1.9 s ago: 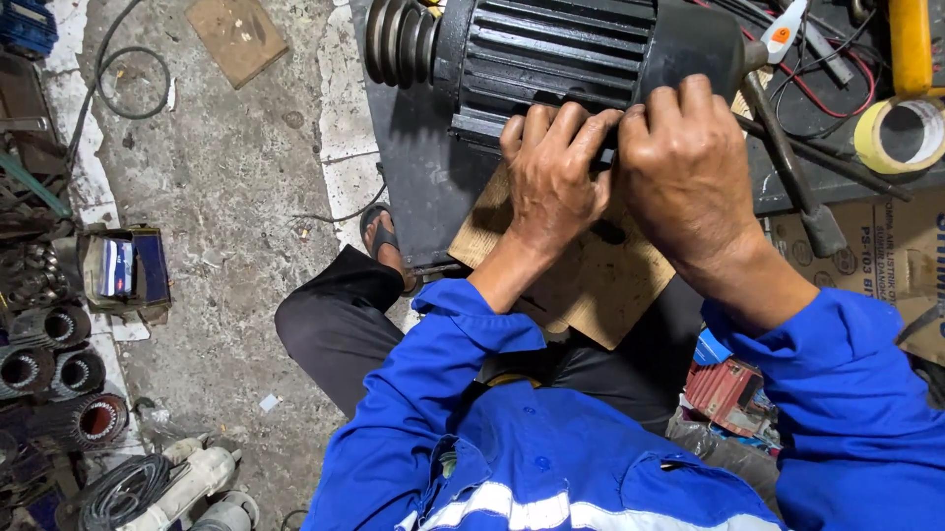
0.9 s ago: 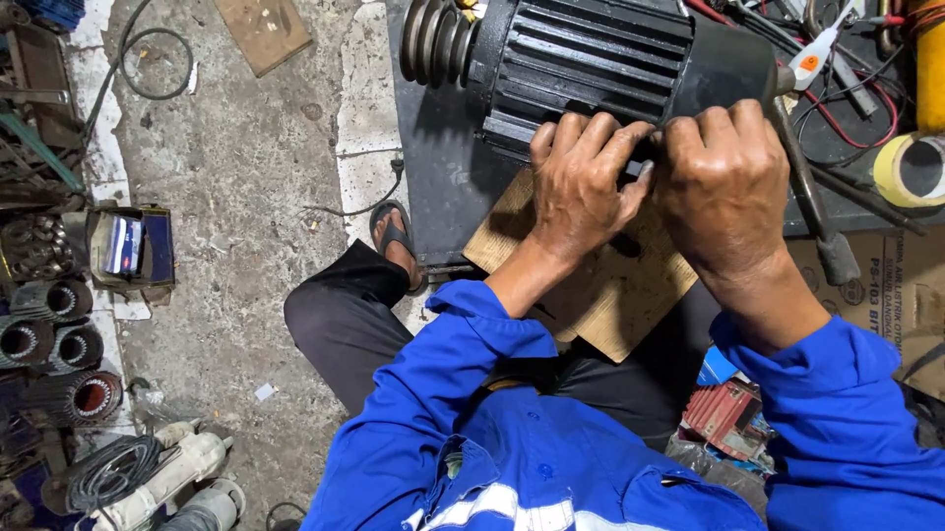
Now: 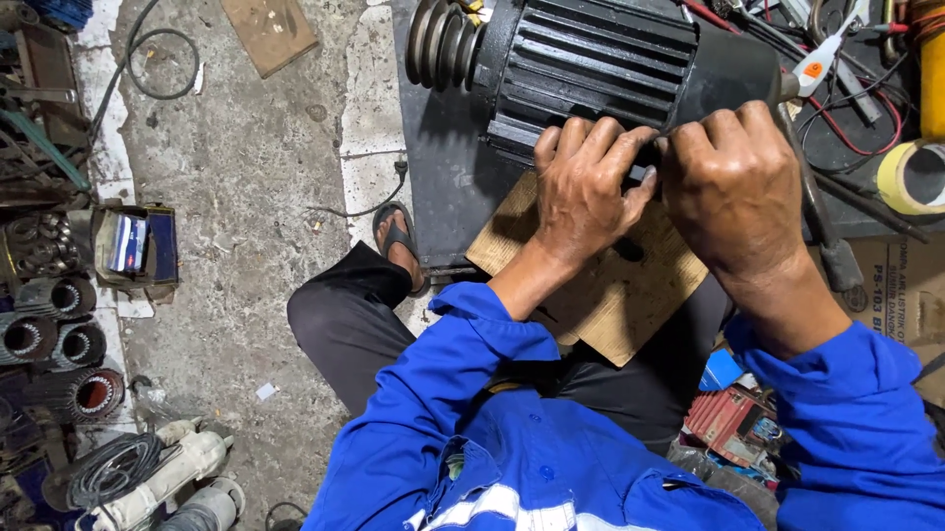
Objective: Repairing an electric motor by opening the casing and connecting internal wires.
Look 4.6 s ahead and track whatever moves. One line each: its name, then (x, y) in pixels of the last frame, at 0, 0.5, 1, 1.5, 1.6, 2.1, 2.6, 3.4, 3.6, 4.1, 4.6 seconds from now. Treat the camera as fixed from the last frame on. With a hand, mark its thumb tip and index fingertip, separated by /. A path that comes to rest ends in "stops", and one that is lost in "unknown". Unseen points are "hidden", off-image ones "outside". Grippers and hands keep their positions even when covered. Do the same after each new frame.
yellow-handled screwdriver: hidden hidden hidden hidden (749, 128) (749, 128) hidden hidden hidden (915, 206) (794, 250)
left hand: (649, 163)/(648, 127) (652, 161)/(650, 127) (658, 162)/(654, 128) (663, 172)/(662, 137) (666, 174)/(666, 139) (676, 173)/(668, 138) (668, 168)/(660, 131) (676, 170)/(668, 132) (679, 169)/(671, 133) (671, 171)/(662, 137) (670, 171)/(667, 137)
right hand: (682, 134)/(694, 155) (687, 139)/(687, 140) (688, 139)/(684, 131) (769, 184)/(765, 166) (746, 206)/(747, 187) (783, 147)/(787, 138) (712, 49)/(704, 26) (734, 139)/(741, 114) (740, 117)/(753, 109) (928, 245)/(941, 207) (802, 289)/(869, 270)

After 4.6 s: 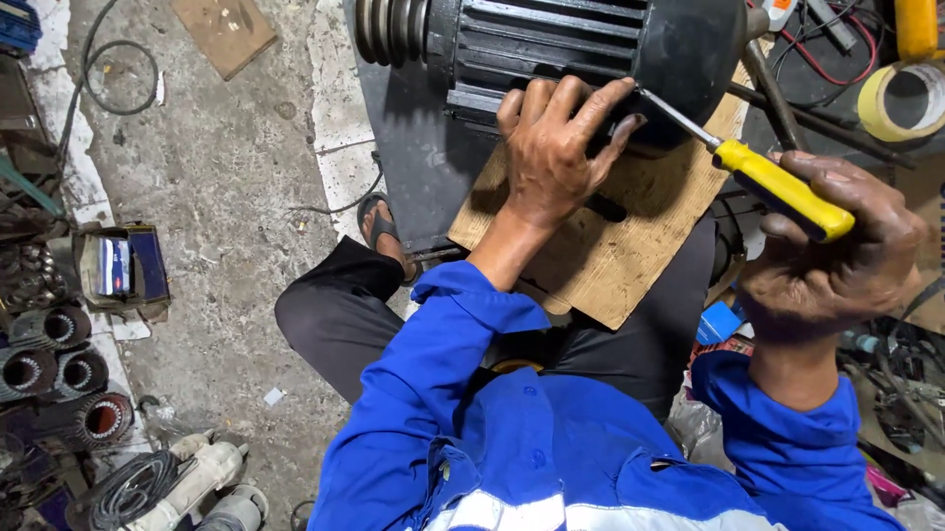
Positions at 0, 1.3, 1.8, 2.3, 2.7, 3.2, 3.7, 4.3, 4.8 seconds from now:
yellow-handled screwdriver: (750, 168) (777, 169) (738, 159) (687, 152) (696, 133) (686, 136) (691, 127) (678, 117) (674, 116)
left hand: (633, 112)/(625, 75) (643, 142)/(612, 83) (639, 116)/(626, 77) (631, 118)/(627, 75) (639, 121)/(622, 86) stops
right hand: (766, 210)/(832, 180) (837, 210)/(875, 178) (752, 214)/(810, 175) (652, 197)/(692, 153) (665, 171)/(706, 113) (683, 140)/(711, 110) (664, 161)/(714, 112) (665, 136)/(692, 88) (681, 157)/(701, 101)

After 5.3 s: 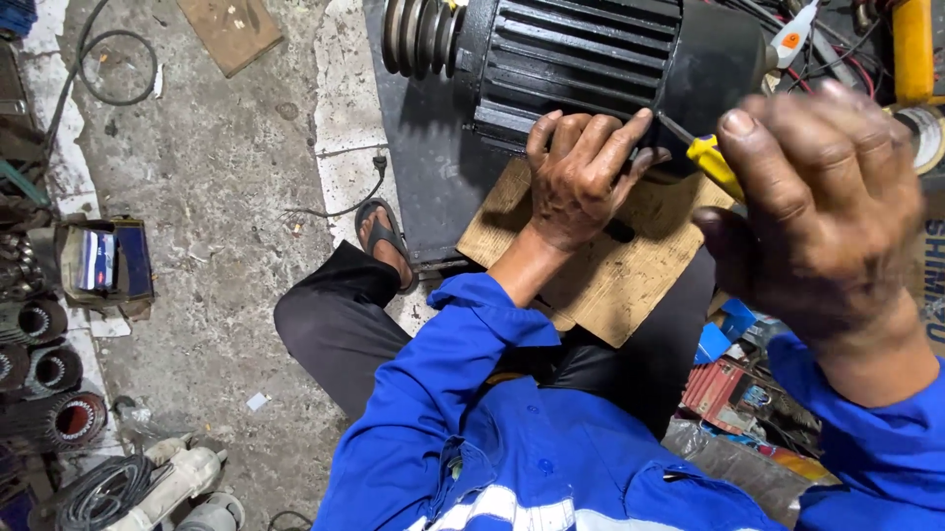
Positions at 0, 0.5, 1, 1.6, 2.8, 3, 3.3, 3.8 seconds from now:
yellow-handled screwdriver: (713, 161) (719, 145) (715, 166) (688, 150) (702, 164) (740, 178) (788, 204) (789, 208)
left hand: (652, 141)/(643, 106) (656, 143)/(645, 107) (656, 143)/(641, 104) (653, 139)/(642, 102) (651, 145)/(638, 106) (644, 147)/(636, 110) (639, 148)/(631, 113) (632, 151)/(634, 117)
right hand: (696, 179)/(717, 126) (726, 175)/(720, 128) (714, 171)/(716, 135) (703, 179)/(691, 165) (726, 230)/(731, 189) (753, 235)/(758, 166) (794, 282)/(797, 194) (765, 283)/(789, 211)

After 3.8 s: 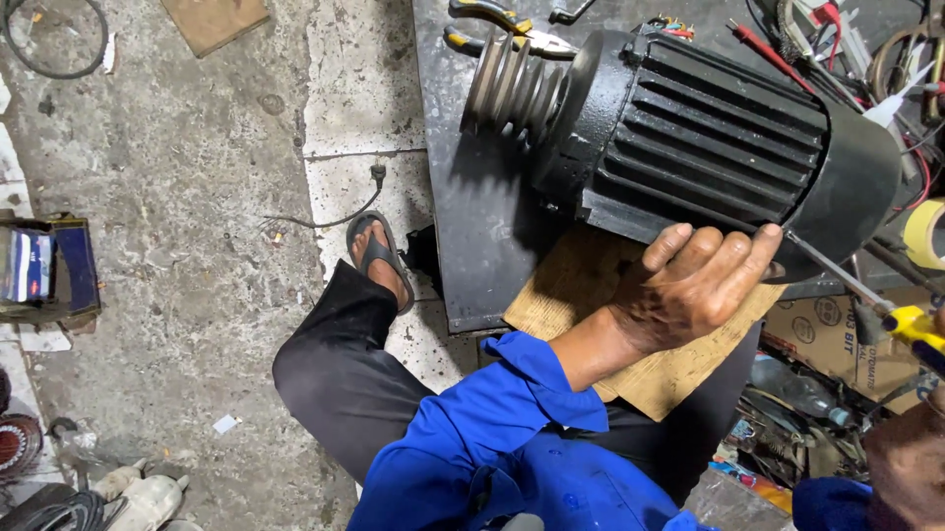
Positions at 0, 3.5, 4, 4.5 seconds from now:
black electric motor with pulley: (700, 145) (688, 158) (654, 194) (632, 243)
yellow-handled screwdriver: (907, 324) hidden (758, 116) (729, 215)
left hand: (754, 248)/(768, 218) (681, 226)/(674, 226) (613, 286)/(631, 281) (635, 261)/(545, 197)

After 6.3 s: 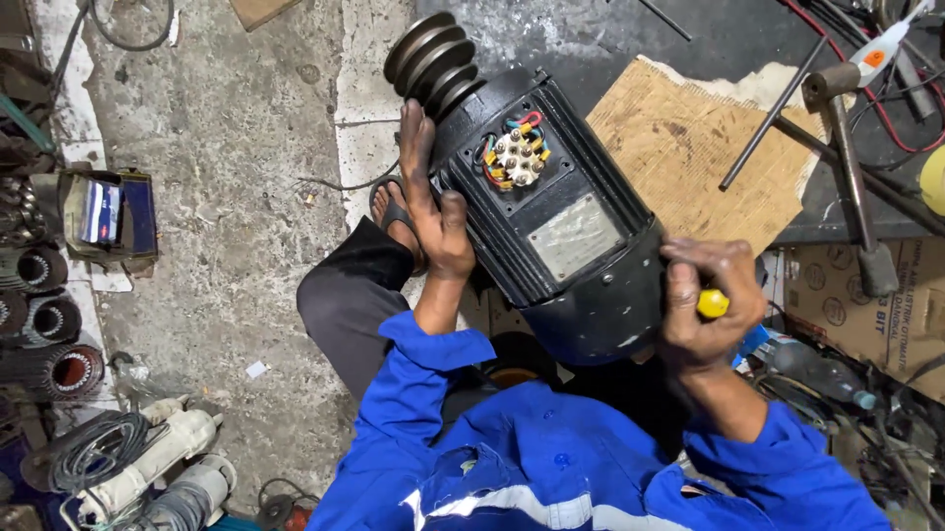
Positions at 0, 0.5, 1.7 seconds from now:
black electric motor with pulley: (543, 207) (536, 178) (500, 201)
yellow-handled screwdriver: (712, 304) (647, 301) (707, 269)
left hand: (452, 194)/(431, 125) (439, 134)/(428, 63) (504, 274)/(430, 223)
right hand: (674, 266)/(667, 257) (613, 263)/(619, 258) (721, 288)/(741, 248)

